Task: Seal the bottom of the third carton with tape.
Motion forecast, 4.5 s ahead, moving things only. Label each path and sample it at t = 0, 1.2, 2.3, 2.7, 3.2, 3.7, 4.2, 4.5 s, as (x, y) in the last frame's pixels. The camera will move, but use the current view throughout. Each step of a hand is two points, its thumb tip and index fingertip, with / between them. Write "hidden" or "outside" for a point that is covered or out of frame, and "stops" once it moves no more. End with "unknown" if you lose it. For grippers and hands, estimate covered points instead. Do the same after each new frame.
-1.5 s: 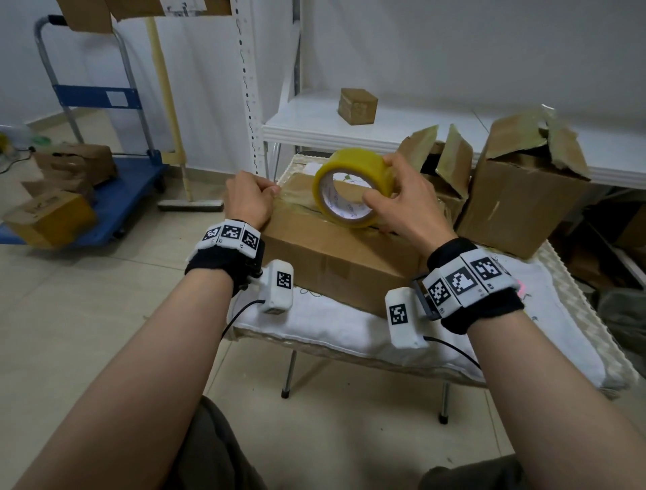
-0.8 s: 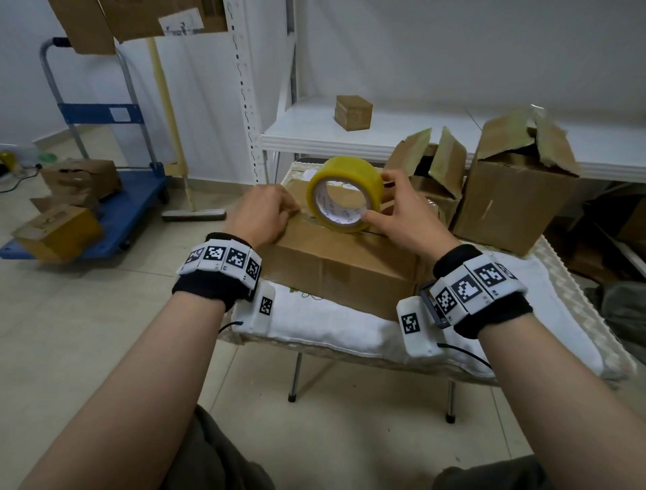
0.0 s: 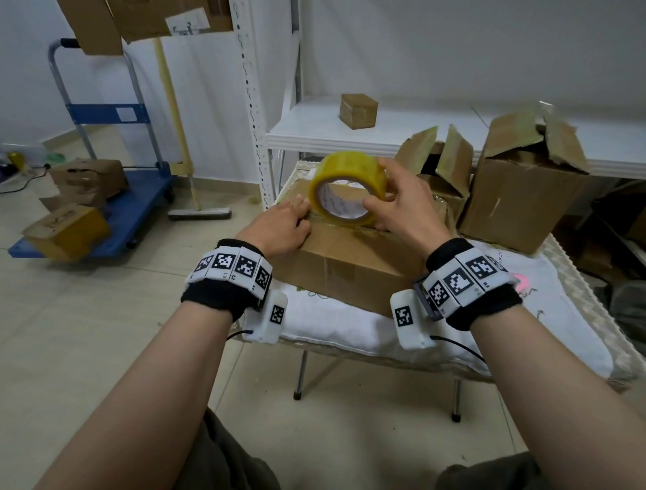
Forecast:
wide brown cardboard carton: (343, 253) (350, 253) (356, 253) (362, 251) (359, 251) stops
yellow tape roll: (348, 188) (378, 197) (374, 195) (420, 202) (417, 206) (411, 207) stops
left hand: (304, 219)/(308, 207) (314, 225)/(317, 222) (321, 228)/(340, 221) (319, 231)/(342, 219) (324, 231)/(346, 225) (350, 229)/(358, 233) (364, 241)/(368, 234) (373, 246)/(370, 238)
right hand: (360, 196)/(370, 161) (383, 211)/(400, 173) (389, 206)/(395, 182) (433, 195)/(433, 170) (421, 208)/(434, 175) (426, 218)/(435, 186) (421, 221)/(431, 193) (417, 228)/(428, 198)

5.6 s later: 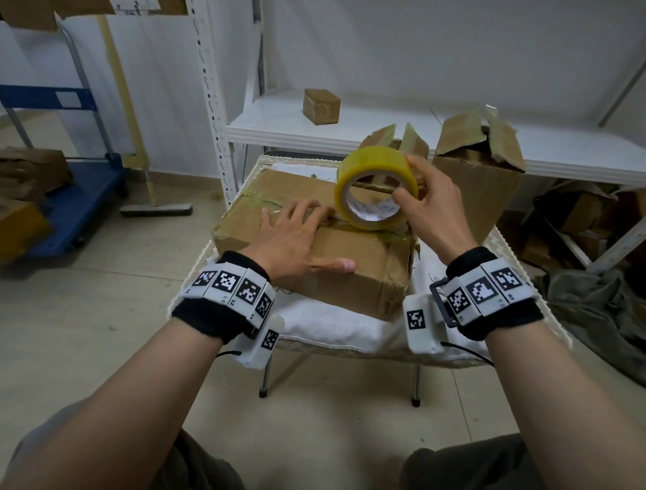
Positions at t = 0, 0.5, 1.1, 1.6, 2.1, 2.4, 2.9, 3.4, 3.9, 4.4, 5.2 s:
yellow tape roll: (376, 189) (381, 189) (384, 183) (383, 193) (400, 196) (398, 196) (392, 197) (403, 195) (391, 197) (388, 200) (407, 191)
left hand: (355, 263)/(334, 213) (359, 265)/(338, 203) (355, 275)/(350, 195) (352, 277)/(346, 207) (351, 275)/(343, 198) (356, 275)/(347, 206) (359, 275)/(346, 206) (359, 275)/(352, 207) (373, 281)/(362, 221) (376, 280)/(358, 232) (376, 281)/(361, 207)
right hand: (392, 186)/(396, 155) (396, 187)/(404, 182) (404, 184)/(411, 172) (398, 201)/(411, 178) (415, 199)/(413, 187) (398, 216)/(415, 194) (395, 216)/(407, 201) (419, 196)/(417, 194) (396, 212)/(405, 201) (392, 217)/(407, 203) (426, 181)/(428, 188)

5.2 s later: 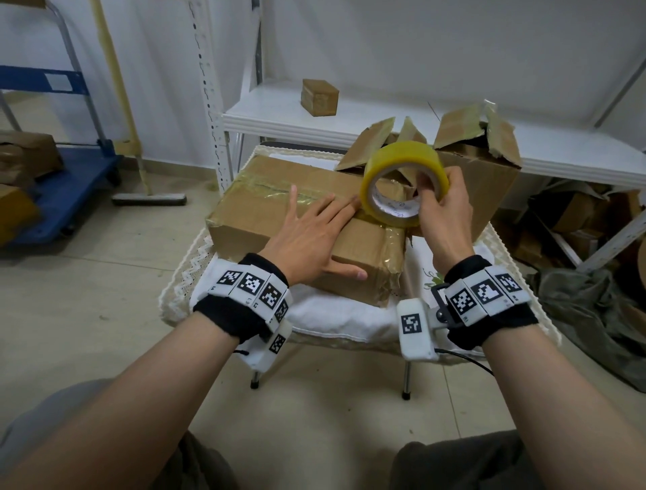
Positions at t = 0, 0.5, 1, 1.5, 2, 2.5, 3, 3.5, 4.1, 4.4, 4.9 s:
yellow tape roll: (404, 184) (395, 193) (419, 192) (418, 194) (414, 194) (419, 193) (427, 193) (423, 194) (429, 194) (435, 194) (425, 193)
left hand: (370, 273)/(358, 200) (371, 272)/(353, 208) (369, 272)/(354, 196) (371, 274)/(363, 202) (387, 284)/(373, 211) (385, 286)/(369, 203) (384, 284)/(369, 207) (386, 282)/(371, 207) (386, 282)/(376, 206) (386, 282)/(383, 208) (388, 281)/(383, 224)
right hand: (423, 174)/(424, 182) (387, 209)/(408, 199) (428, 204)/(432, 187) (414, 216)/(421, 199) (405, 214)/(411, 205) (421, 206)/(417, 195) (435, 206)/(435, 181) (410, 214)/(412, 207) (432, 209)/(429, 203) (437, 199)/(438, 193) (424, 210)/(428, 201)

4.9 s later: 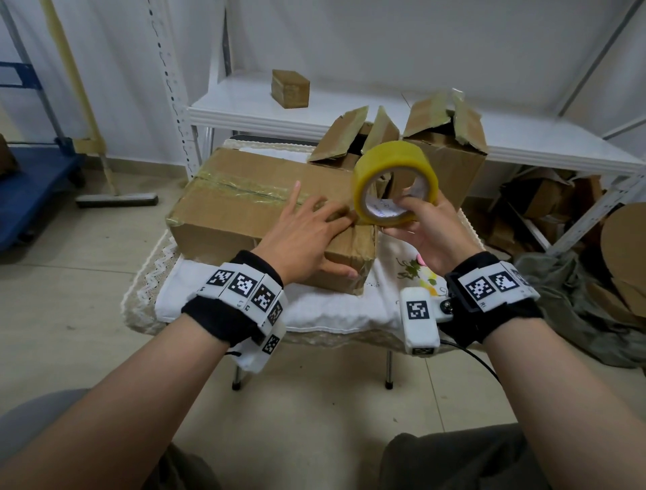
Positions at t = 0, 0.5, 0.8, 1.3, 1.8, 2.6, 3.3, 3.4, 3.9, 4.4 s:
yellow tape roll: (395, 183) (393, 184) (390, 184) (392, 183) (416, 187) (425, 197) (433, 204) (433, 208) (418, 232) (408, 243)
left hand: (360, 273)/(355, 215) (388, 247)/(360, 224) (383, 242)/(359, 224) (381, 240)/(358, 223) (377, 239)/(361, 209) (372, 237)/(371, 209) (373, 237)/(371, 211) (374, 236)/(372, 209) (377, 236)/(387, 213) (376, 237)/(383, 216)
right hand: (394, 200)/(399, 191) (382, 205)/(384, 201) (384, 206)/(386, 199) (391, 204)/(392, 194) (419, 199)/(420, 189) (433, 216)/(428, 201) (444, 216)/(439, 204) (442, 225)/(438, 212) (429, 248)/(427, 237) (447, 193)/(427, 228)

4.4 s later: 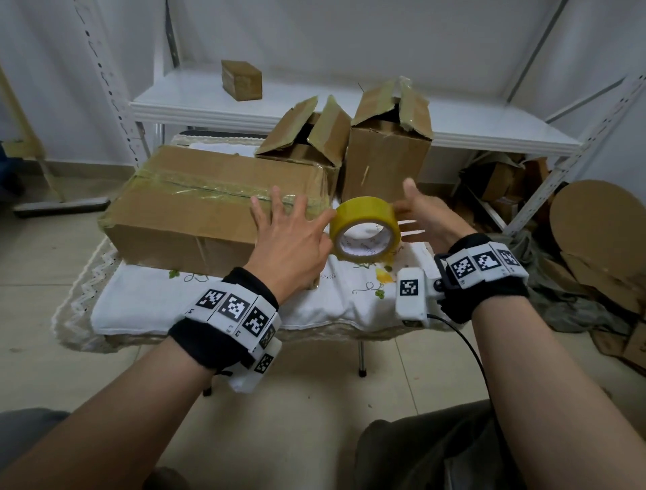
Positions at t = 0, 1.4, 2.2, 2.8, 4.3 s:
small pink cutter: hidden (346, 192) (344, 177) hidden hidden
left hand: (327, 228)/(335, 206) (329, 228)/(310, 204) (329, 230)/(312, 209) (328, 230)/(314, 215) (328, 234)/(329, 214)
right hand: (395, 180)/(380, 216) (355, 188)/(347, 192) (342, 188)/(338, 182) (340, 193)/(334, 201) (401, 221)/(394, 226)

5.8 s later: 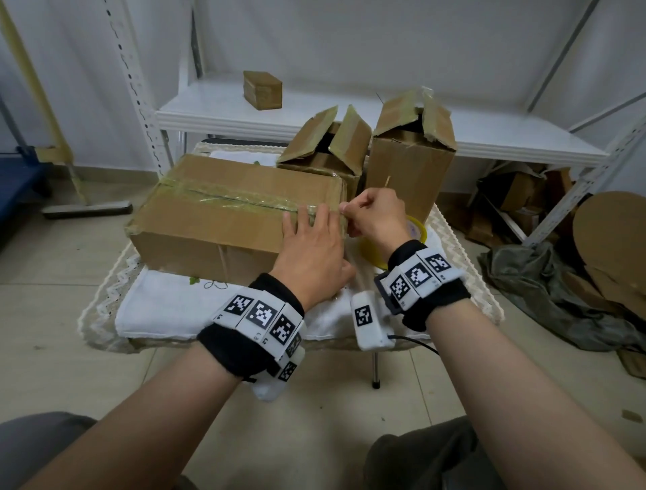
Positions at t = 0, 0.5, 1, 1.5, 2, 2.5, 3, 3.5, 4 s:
wide brown cardboard carton: (239, 220) (256, 225) (245, 221) (233, 131) (221, 133) (185, 162) (205, 143) (213, 154) (223, 170)
left hand: (343, 259)/(335, 217) (227, 180)/(189, 153) (182, 176)/(163, 189) (144, 120)/(99, 105) (131, 106)/(151, 128) (163, 142)/(163, 153) (154, 127)/(158, 139) (168, 153)/(164, 166) (200, 179)/(185, 185)
right hand: (343, 204)/(347, 214) (344, 202)/(345, 216) (312, 196)/(321, 219) (312, 141)/(332, 121) (226, 210)/(231, 113) (202, 208)/(210, 162) (257, 162)/(273, 170) (241, 169)/(262, 185) (249, 172)/(273, 194)

